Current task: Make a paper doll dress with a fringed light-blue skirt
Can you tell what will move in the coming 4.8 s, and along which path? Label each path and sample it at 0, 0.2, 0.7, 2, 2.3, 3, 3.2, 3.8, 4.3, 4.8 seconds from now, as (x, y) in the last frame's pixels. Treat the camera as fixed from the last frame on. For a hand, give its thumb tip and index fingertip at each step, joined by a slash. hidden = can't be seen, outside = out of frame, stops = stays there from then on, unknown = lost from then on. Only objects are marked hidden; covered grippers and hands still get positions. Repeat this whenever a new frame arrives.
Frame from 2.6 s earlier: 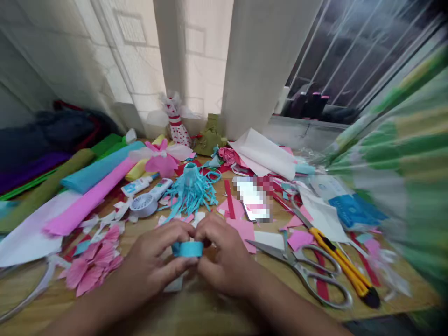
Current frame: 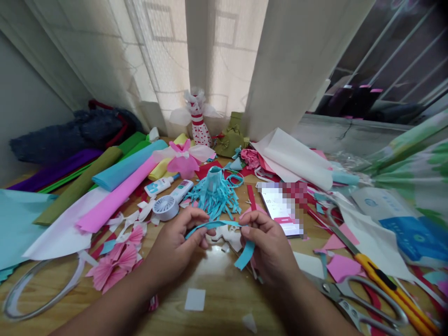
light-blue paper strip: (224, 224) (219, 226) (213, 240) outside (237, 313) (221, 301) stops
white paper bodice: (222, 233) (222, 233) (222, 233) (222, 233) (222, 233) (222, 233) (222, 226) (216, 224) (219, 229) (216, 236)
left hand: (206, 229)/(208, 223) (208, 228)/(207, 241) (205, 231)/(200, 244) (135, 326)/outside unknown
right hand: (242, 232)/(243, 225) (237, 228)/(231, 222) (226, 250)/(232, 266) outside (292, 333)/outside (280, 298)/(272, 292) (262, 270)/(253, 256) (237, 240)/(239, 229) (236, 241)/(233, 230) (235, 250)/(237, 232)

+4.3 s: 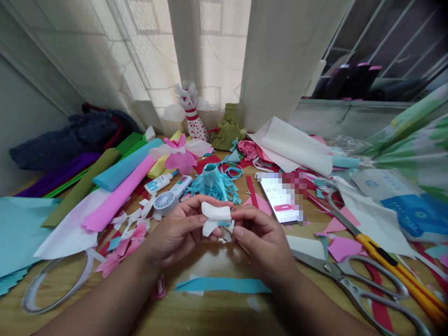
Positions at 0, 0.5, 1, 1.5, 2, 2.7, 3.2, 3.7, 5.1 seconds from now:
white paper bodice: (216, 218) (214, 225) (215, 224) (218, 223) (213, 210) (220, 158) (214, 158) (210, 159) (212, 163)
left hand: (211, 219)/(217, 206) (211, 224)/(215, 212) (212, 224)/(217, 211) (216, 221)/(224, 211) (219, 220)/(217, 201) (199, 173)/(200, 157) (225, 174)/(222, 160) (225, 172)/(221, 169) (226, 168)/(221, 169)
right hand: (233, 228)/(230, 217) (233, 236)/(233, 218) (236, 238)/(230, 224) (233, 228)/(229, 226) (232, 207)/(232, 208) (222, 152)/(224, 153) (217, 150)/(219, 152) (212, 151)/(214, 152) (213, 155)/(215, 158)

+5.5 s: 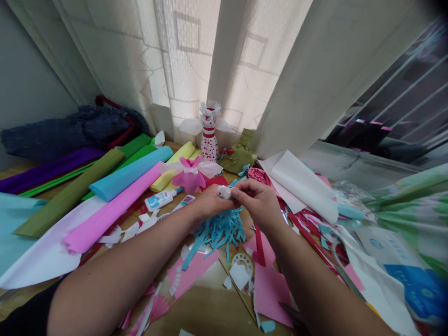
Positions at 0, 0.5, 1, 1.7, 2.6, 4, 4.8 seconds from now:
white paper bodice: (225, 192) (227, 188) (229, 253) (214, 253) (219, 245) stops
fringed light-blue paper skirt: (220, 224) (222, 219) (222, 274) (213, 280) (214, 270) stops
left hand: (243, 204)/(239, 202) (247, 203)/(243, 203) (249, 271)/(245, 261) (243, 277)/(236, 268) (213, 261)/(210, 243) (212, 245)/(208, 241) (213, 253)/(211, 248)
right hand: (232, 191)/(232, 193) (251, 197)/(248, 191) (242, 268)/(229, 256) (230, 259)/(218, 248) (229, 261)/(227, 254) (230, 253)/(226, 256) (231, 253)/(225, 254)

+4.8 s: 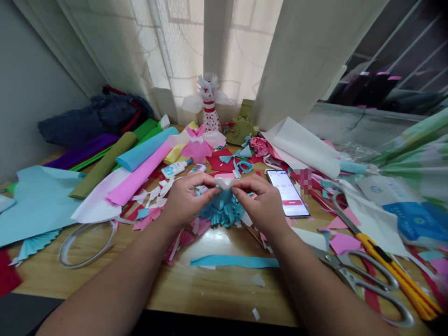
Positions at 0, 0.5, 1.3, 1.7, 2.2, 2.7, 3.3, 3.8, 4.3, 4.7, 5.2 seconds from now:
white paper bodice: (224, 184) (224, 182) (224, 182) (225, 169) (235, 175) (229, 174) (231, 184) (245, 169) (245, 175) (247, 177) (246, 183)
fringed light-blue paper skirt: (223, 206) (223, 206) (222, 207) (224, 214) (230, 220) (226, 215) (223, 215) (223, 214) stops
left hand: (221, 189)/(219, 188) (220, 187)/(218, 189) (223, 190)/(220, 185) (229, 182)/(221, 181) (239, 191)/(230, 184) (234, 186)/(228, 183) (234, 206)/(233, 187) (232, 208)/(235, 186) (211, 171)/(212, 172) (208, 172)/(210, 172) (206, 170)/(206, 171)
right hand: (236, 189)/(231, 190) (236, 188)/(232, 193) (234, 188)/(231, 191) (237, 182)/(233, 180) (242, 183)/(243, 187) (245, 179)/(241, 174) (243, 180)/(237, 181) (253, 164)/(253, 163) (252, 170)/(250, 168) (255, 169)/(254, 167) (256, 181)/(249, 177)

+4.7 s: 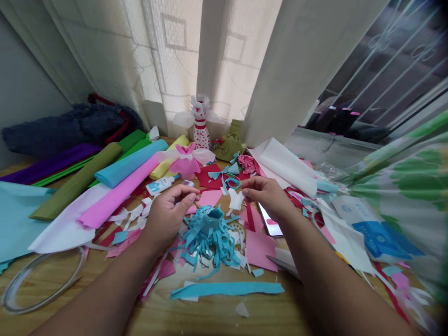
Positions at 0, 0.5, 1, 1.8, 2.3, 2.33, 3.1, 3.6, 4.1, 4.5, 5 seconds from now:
white paper bodice: (235, 199) (234, 204) (231, 192) (238, 192) (232, 199) (232, 198) (235, 200) (235, 200) (236, 200) (287, 266) (271, 320)
fringed light-blue paper skirt: (209, 234) (209, 234) (209, 234) (209, 234) (209, 234) (209, 234) (211, 234) (211, 232) (209, 222) (206, 236) (206, 236)
left hand: (196, 194)/(199, 193) (194, 193)/(195, 192) (182, 187)/(181, 186) (193, 194)/(194, 196) (215, 229)/(220, 210) (215, 229)/(220, 209) (218, 227)/(216, 205) (218, 223)/(215, 207) (213, 213)/(208, 191) (217, 313)/(233, 306) (242, 321)/(248, 298)
right hand: (242, 191)/(242, 189) (243, 201)/(237, 198) (237, 195)/(231, 194) (247, 189)/(244, 188) (241, 196)/(233, 194) (240, 196)/(233, 194) (280, 223)/(276, 219) (290, 250)/(283, 242) (239, 197)/(239, 195) (294, 260)/(291, 252) (280, 305)/(276, 298)

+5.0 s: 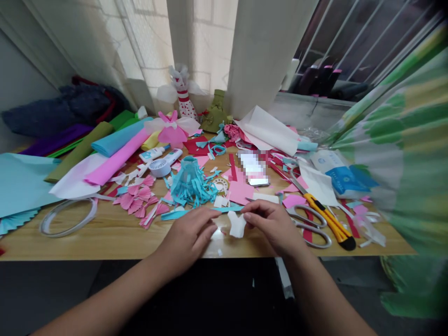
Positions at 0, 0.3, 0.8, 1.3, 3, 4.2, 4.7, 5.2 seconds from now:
white paper bodice: (237, 225) (224, 229) (218, 221) (204, 228) (84, 233) (136, 237) (186, 221) (195, 227)
thin white tape roll: (69, 217) (69, 217) (69, 217) (69, 217) (69, 217) (167, 217) (206, 200) (210, 203)
left hand: (214, 227)/(221, 217) (222, 222)/(216, 228) (218, 227)/(211, 223) (207, 236)/(202, 229) (97, 232)/(100, 230) (144, 238)/(142, 240) (191, 216)/(192, 218) (202, 226)/(202, 227)
right hand: (244, 216)/(242, 214) (229, 223)/(226, 213) (223, 232)/(222, 220) (209, 238)/(202, 229) unknown

